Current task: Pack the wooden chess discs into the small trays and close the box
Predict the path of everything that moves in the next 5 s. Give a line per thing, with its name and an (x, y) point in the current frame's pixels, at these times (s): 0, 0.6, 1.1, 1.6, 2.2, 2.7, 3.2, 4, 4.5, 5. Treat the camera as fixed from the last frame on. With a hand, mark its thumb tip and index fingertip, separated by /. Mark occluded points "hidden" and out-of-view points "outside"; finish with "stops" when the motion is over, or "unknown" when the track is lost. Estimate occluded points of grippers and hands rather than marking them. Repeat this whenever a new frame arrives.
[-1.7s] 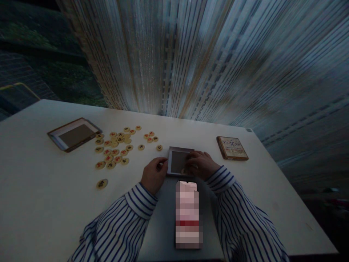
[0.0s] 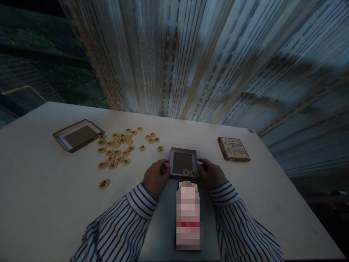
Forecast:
wooden chess disc: (126, 162) (126, 162) (126, 162) (126, 162) (126, 161) (130, 159) (146, 159) (174, 156) stops
left hand: (169, 168)/(169, 162) (166, 169)/(168, 168) (155, 168)/(157, 168) (128, 162)/(125, 158) (125, 164)/(125, 159) (132, 159)/(128, 155) (147, 163)/(145, 155) (174, 163)/(175, 153) (176, 163)/(173, 157) (175, 161)/(174, 157)
right hand: (199, 165)/(196, 160) (203, 162)/(201, 161) (191, 162)/(189, 163) (166, 159)/(164, 161) (165, 159)/(163, 159) (166, 158)/(163, 159) (170, 156)/(168, 158) (180, 159)/(173, 155) (177, 162)/(173, 159) (176, 164)/(174, 161)

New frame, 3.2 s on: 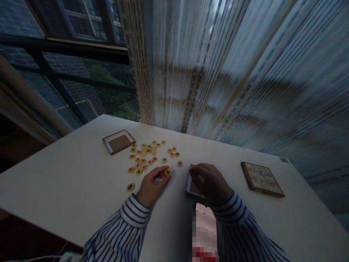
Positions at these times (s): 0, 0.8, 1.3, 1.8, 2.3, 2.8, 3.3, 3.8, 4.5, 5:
wooden chess disc: (168, 172) (195, 174) (193, 175) (194, 175) (199, 181) (197, 187) (197, 189) stops
left hand: (169, 176)/(168, 167) (195, 181)/(196, 171) (196, 181)/(194, 174) (196, 179)/(194, 175) (190, 172)/(190, 174) (187, 173)/(187, 173) (187, 174)/(187, 174) stops
right hand: (192, 173)/(189, 174) (200, 178)/(194, 173) (197, 180)/(193, 177) (196, 182)/(194, 178) (199, 184)/(197, 182) (198, 189)/(198, 189) stops

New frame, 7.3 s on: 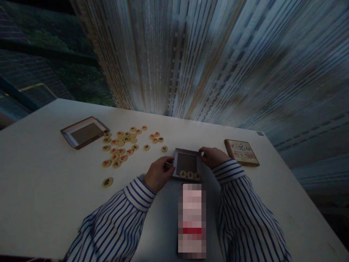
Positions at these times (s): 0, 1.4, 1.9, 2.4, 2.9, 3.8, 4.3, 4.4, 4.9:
wooden chess disc: (116, 164) (116, 164) (116, 164) (118, 164) (119, 161) (146, 166) (171, 156) (174, 155) (185, 148)
left hand: (173, 168)/(174, 161) (143, 177)/(145, 176) (113, 172)/(110, 167) (114, 168)/(111, 165) (115, 166)/(112, 159) (143, 171)/(143, 163) (171, 161)/(172, 155) (174, 160)/(176, 154) (184, 153)/(188, 145)
right hand: (202, 157)/(199, 154) (166, 166)/(164, 167) (157, 169)/(155, 169) (155, 171)/(152, 168) (155, 171)/(152, 168) (163, 166)/(161, 169) (179, 160)/(174, 157) (182, 158)/(178, 155) (192, 151)/(190, 149)

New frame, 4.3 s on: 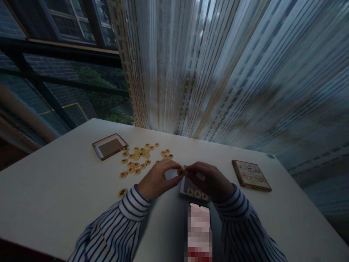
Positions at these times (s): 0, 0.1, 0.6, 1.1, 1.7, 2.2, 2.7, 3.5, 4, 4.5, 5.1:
wooden chess disc: (181, 172) (184, 171) (195, 165) (196, 158) (196, 159) (196, 159) (196, 158) (197, 159) (196, 160) (192, 168) hidden
left hand: (181, 176)/(182, 170) (184, 176)/(186, 170) (193, 169)/(196, 162) (196, 163)/(195, 155) (195, 161)/(196, 155) (195, 158)/(195, 157) (195, 159)/(196, 156) (195, 159)/(194, 157) (194, 162)/(193, 159) (187, 164)/(186, 162) (178, 173)/(180, 170)
right hand: (188, 175)/(184, 173) (191, 174)/(187, 171) (200, 168)/(198, 166) (200, 164)/(200, 159) (200, 164)/(199, 161) (198, 165)/(198, 160) (197, 164)/(199, 160) (197, 164)/(197, 159) (196, 166)/(195, 161) (194, 172)/(193, 169) (186, 183)/(186, 182)

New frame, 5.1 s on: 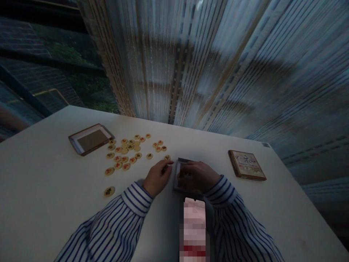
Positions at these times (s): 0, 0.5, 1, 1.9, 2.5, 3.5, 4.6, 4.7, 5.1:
left hand: (171, 167)/(174, 164) (171, 168)/(174, 164) (171, 168)/(174, 165) (172, 170)/(175, 166) (172, 170)/(175, 167) (173, 171)/(175, 168) (174, 187)/(176, 173) stops
right hand: (181, 178)/(180, 177) (178, 182)/(181, 182) (178, 182)/(181, 183) (180, 180)/(183, 183) (180, 183)/(183, 184) (200, 173)/(195, 171) (204, 192)/(201, 178) (204, 191)/(201, 177) (206, 185)/(205, 177)

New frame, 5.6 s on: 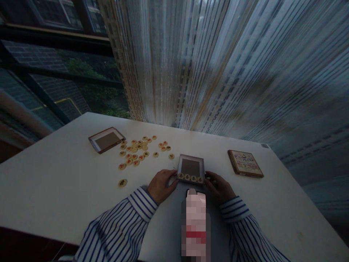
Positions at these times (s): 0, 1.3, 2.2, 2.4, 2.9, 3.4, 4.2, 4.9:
wooden chess disc: (123, 183) (123, 183) (122, 183) (121, 183) (134, 173) (139, 172) stops
left hand: (176, 181)/(178, 172) (172, 180)/(174, 180) (124, 185)/(123, 177) (124, 184)/(124, 177) (133, 175)/(134, 169) (139, 175)/(140, 169) (132, 153)/(133, 147) (131, 152)/(131, 146)
right hand: (206, 180)/(204, 173) (208, 179)/(206, 172) (181, 180)/(178, 176) (177, 181)/(174, 176) (173, 181)/(169, 176) (168, 181)/(163, 175) (163, 156)/(161, 154) (145, 140)/(145, 137)

